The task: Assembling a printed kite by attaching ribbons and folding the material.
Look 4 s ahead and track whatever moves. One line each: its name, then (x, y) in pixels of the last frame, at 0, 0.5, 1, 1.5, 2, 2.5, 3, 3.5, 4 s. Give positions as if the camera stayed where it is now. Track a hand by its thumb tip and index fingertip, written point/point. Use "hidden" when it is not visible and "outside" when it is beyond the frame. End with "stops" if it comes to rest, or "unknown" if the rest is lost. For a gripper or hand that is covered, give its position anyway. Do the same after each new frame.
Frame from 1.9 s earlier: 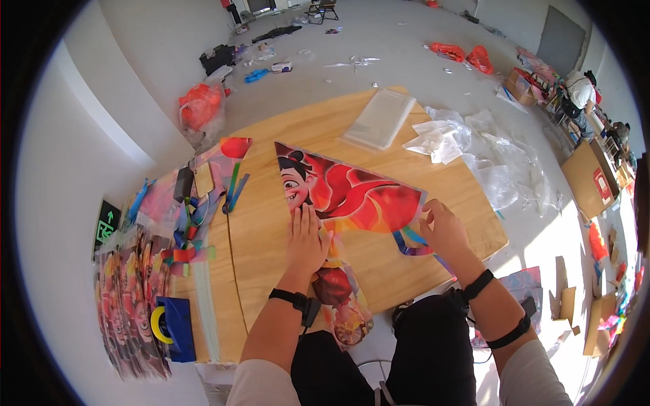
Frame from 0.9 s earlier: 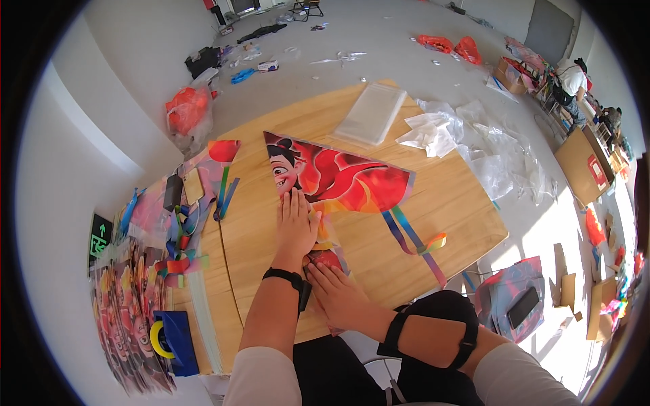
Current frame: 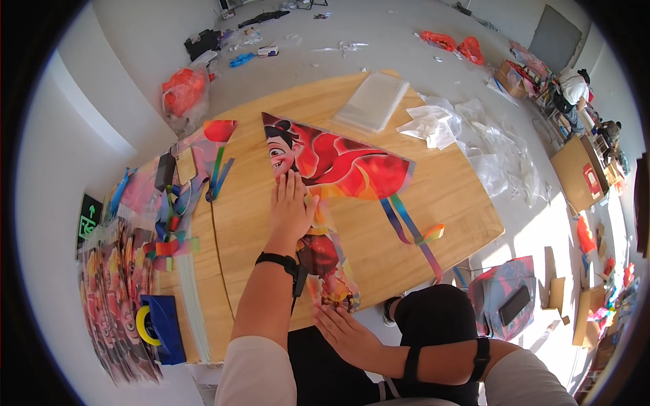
pair of rainbow tail ribbons: (411, 231) (411, 231) (411, 231) (407, 232) (409, 246) (408, 244) (402, 244) (407, 250) (403, 245)
left hand: (314, 197)/(296, 174) (311, 198)/(296, 175) (323, 206)/(308, 182) stops
right hand: (335, 339)/(319, 317) (334, 339)/(317, 319) (332, 340)/(310, 322) (413, 246)/(420, 240) (420, 290)/(427, 292) (437, 278)/(443, 280) (427, 289)/(427, 288) (406, 221)/(400, 201) (451, 255)/(439, 254)

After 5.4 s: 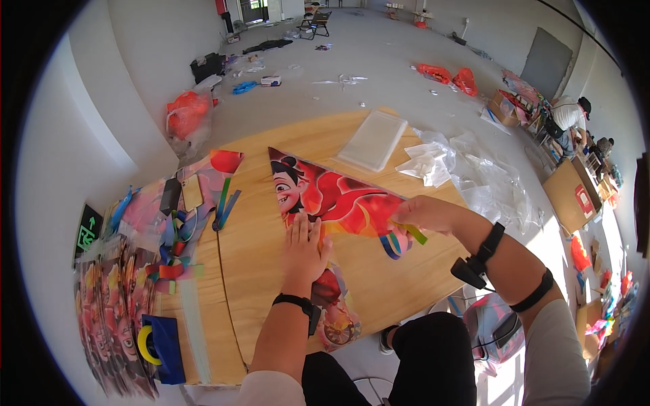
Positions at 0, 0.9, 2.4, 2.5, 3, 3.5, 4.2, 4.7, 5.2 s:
pair of rainbow tail ribbons: (398, 239) (352, 218) (352, 213) (352, 215) (348, 216) (341, 215) stops
left hand: (327, 239)/(316, 218) (328, 244)/(316, 220) (322, 243)/(312, 221) (318, 242)/(311, 221) (325, 211)/(328, 196) (318, 204)/(317, 187) (313, 200)/(311, 180) (301, 199)/(295, 172) (307, 197)/(307, 178)
right hand: (393, 219)/(391, 230) (349, 172)/(340, 177) (398, 236)/(386, 226) (397, 237)/(386, 226) (394, 238)/(384, 226) (392, 240)/(383, 224) (389, 244)/(378, 229) stops

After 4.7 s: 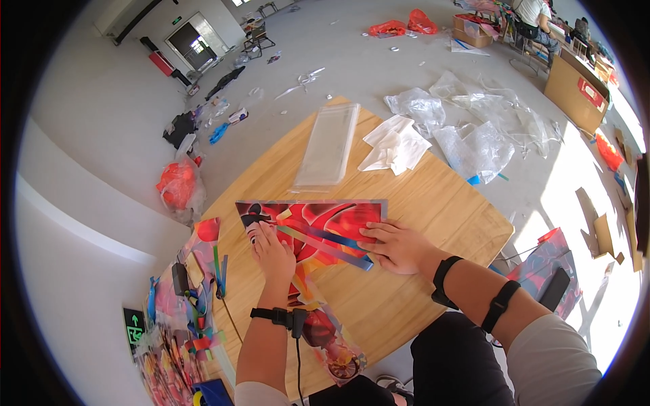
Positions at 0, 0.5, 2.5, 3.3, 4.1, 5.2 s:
left hand: (282, 241)/(264, 220) (289, 234)/(283, 216) (284, 235)/(279, 218) (293, 248)/(290, 229) (325, 266)/(324, 246) (358, 283)/(353, 257)

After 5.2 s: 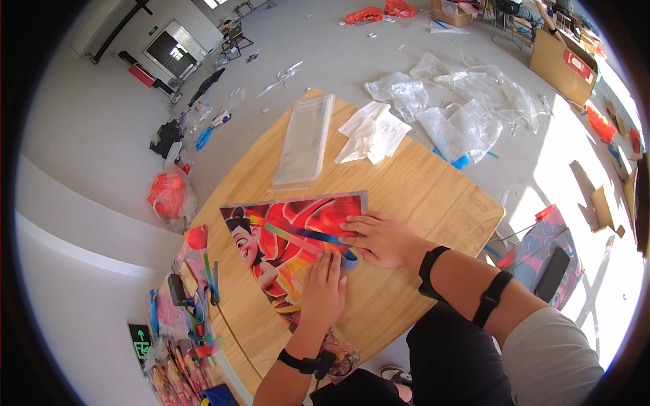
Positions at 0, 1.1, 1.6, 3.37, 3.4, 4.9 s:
left hand: (343, 279)/(335, 253) (342, 251)/(309, 229) (337, 250)/(305, 233) (288, 239)/(269, 226) (284, 238)/(266, 226) (360, 268)/(338, 241)
right hand: (361, 250)/(344, 239) (362, 250)/(343, 239) (361, 251)/(344, 240) (368, 255)/(352, 249) stops

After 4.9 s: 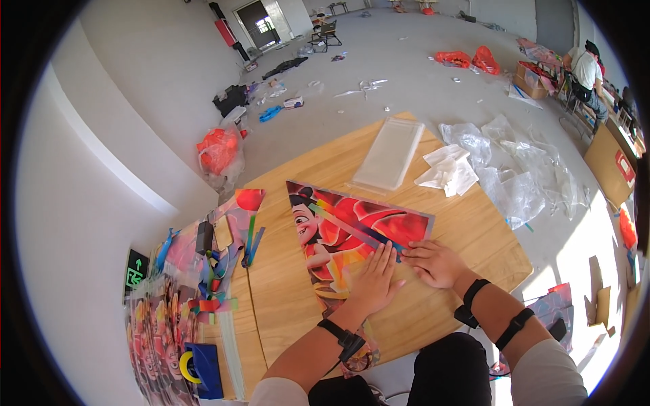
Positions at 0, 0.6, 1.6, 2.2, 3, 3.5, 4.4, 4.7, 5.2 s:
left hand: (403, 280)/(393, 250) (377, 255)/(360, 231) (382, 266)/(377, 236) (386, 265)/(384, 238) (390, 266)/(385, 238) (391, 266)/(386, 238) (390, 266)/(383, 241) (386, 268)/(380, 247) (377, 264)/(373, 246)
right hand: (417, 269)/(406, 259) (416, 268)/(405, 258) (415, 269)/(403, 261) (421, 244)/(416, 223) (424, 219)/(433, 213) (426, 221)/(429, 214) (401, 255)/(400, 241) (404, 260)/(397, 252) (395, 265)/(395, 252)

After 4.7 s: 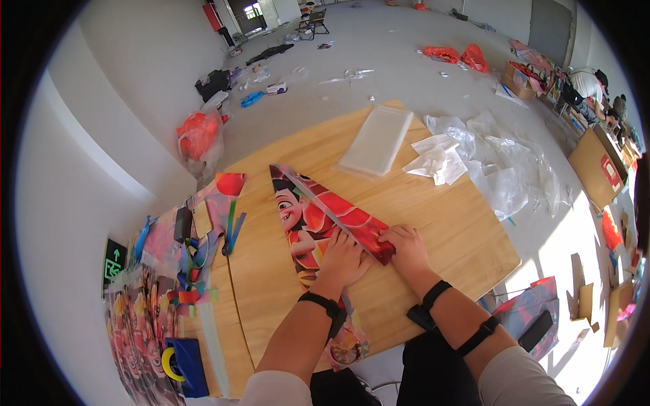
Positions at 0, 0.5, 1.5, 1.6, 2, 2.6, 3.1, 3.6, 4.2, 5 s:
red printed cartoon kite: (323, 225) (324, 225) (320, 226) (320, 227) (319, 228) (320, 241) (324, 243) stops
right hand: (391, 249)/(384, 240) (382, 253)/(382, 241) (382, 253)/(381, 239) (382, 252)/(381, 239) (386, 253)/(383, 239) (362, 281)/(350, 264) (359, 284)/(347, 268) (351, 286)/(343, 279) (350, 289)/(341, 279) (344, 290)/(336, 285)

